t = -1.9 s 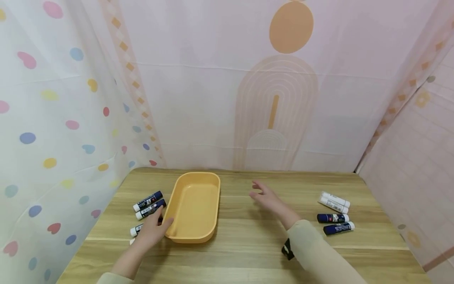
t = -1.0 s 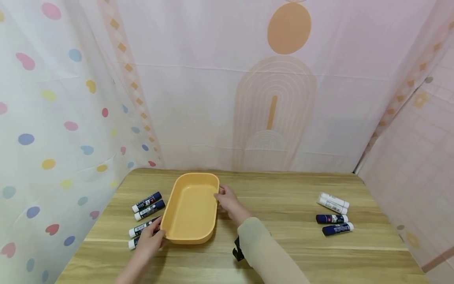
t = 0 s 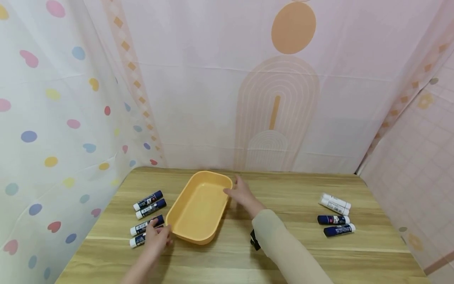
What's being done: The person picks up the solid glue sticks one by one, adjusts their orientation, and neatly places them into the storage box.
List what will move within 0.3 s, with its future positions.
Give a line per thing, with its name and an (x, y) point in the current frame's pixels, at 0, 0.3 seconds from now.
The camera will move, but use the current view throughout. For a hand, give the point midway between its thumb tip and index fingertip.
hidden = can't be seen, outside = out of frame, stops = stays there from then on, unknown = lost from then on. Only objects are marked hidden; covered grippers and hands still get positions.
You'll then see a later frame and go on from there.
left hand: (155, 221) (166, 230)
right hand: (219, 181) (212, 175)

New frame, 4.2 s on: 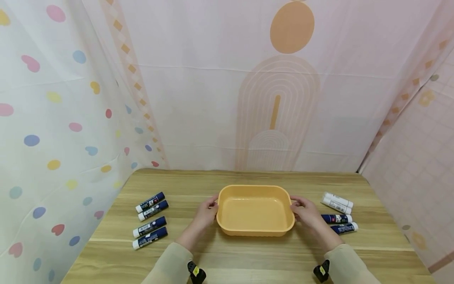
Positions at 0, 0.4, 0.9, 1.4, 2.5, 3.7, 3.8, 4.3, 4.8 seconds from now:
white glue stick: (336, 206) (336, 206) (336, 206) (336, 206) (335, 204) (335, 183) (326, 183) (296, 196) (256, 207)
right hand: (278, 200) (279, 200) (283, 199) (315, 220) (318, 202) (318, 177) (312, 176) (283, 185) (244, 196)

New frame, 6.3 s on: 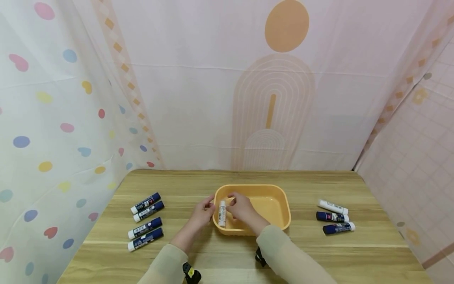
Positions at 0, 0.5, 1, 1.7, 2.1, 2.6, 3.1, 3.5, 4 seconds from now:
white glue stick: (333, 207) (333, 207) (333, 207) (333, 207) (328, 209) (320, 201) (316, 198) (312, 196) (303, 196)
right hand: (217, 201) (236, 199) (285, 189) (313, 200) (314, 201) (307, 192) (305, 188) (306, 182) (300, 182)

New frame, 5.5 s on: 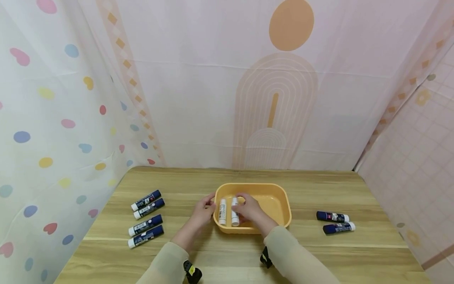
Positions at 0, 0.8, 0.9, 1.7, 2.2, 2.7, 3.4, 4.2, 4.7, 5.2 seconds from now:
navy glue stick with red mark: (333, 217) (333, 217) (333, 217) (333, 217) (333, 217) (332, 217) (332, 216) (330, 212) (327, 201) (319, 199)
right hand: (223, 201) (217, 203) (217, 203) (228, 199) (264, 199) (298, 203) (315, 210) (313, 206) (311, 194) (308, 187)

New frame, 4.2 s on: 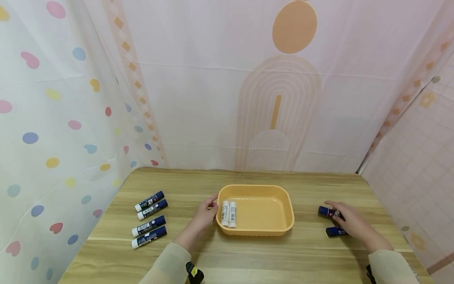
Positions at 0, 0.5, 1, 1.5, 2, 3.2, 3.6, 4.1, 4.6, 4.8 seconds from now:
navy glue stick with red mark: (333, 215) (330, 203) (323, 201) (314, 200) (286, 198) (246, 213) (242, 214) stops
right hand: (317, 208) (314, 196) (311, 189) (302, 189) (274, 187) (231, 203) (227, 205) (226, 205) (232, 200) (242, 200)

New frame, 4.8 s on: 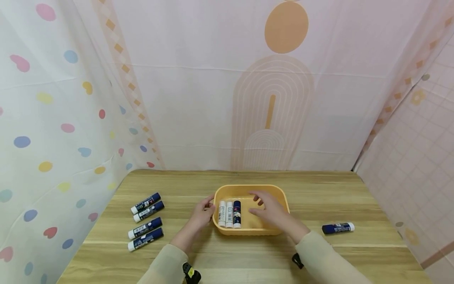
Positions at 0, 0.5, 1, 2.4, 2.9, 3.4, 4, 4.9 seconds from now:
navy glue stick with white base: (338, 228) (338, 228) (338, 228) (331, 216) (329, 214) (322, 208) (277, 201) (246, 214)
right hand: (238, 200) (278, 205) (310, 220) (312, 207) (312, 204) (308, 197) (264, 190) (231, 205)

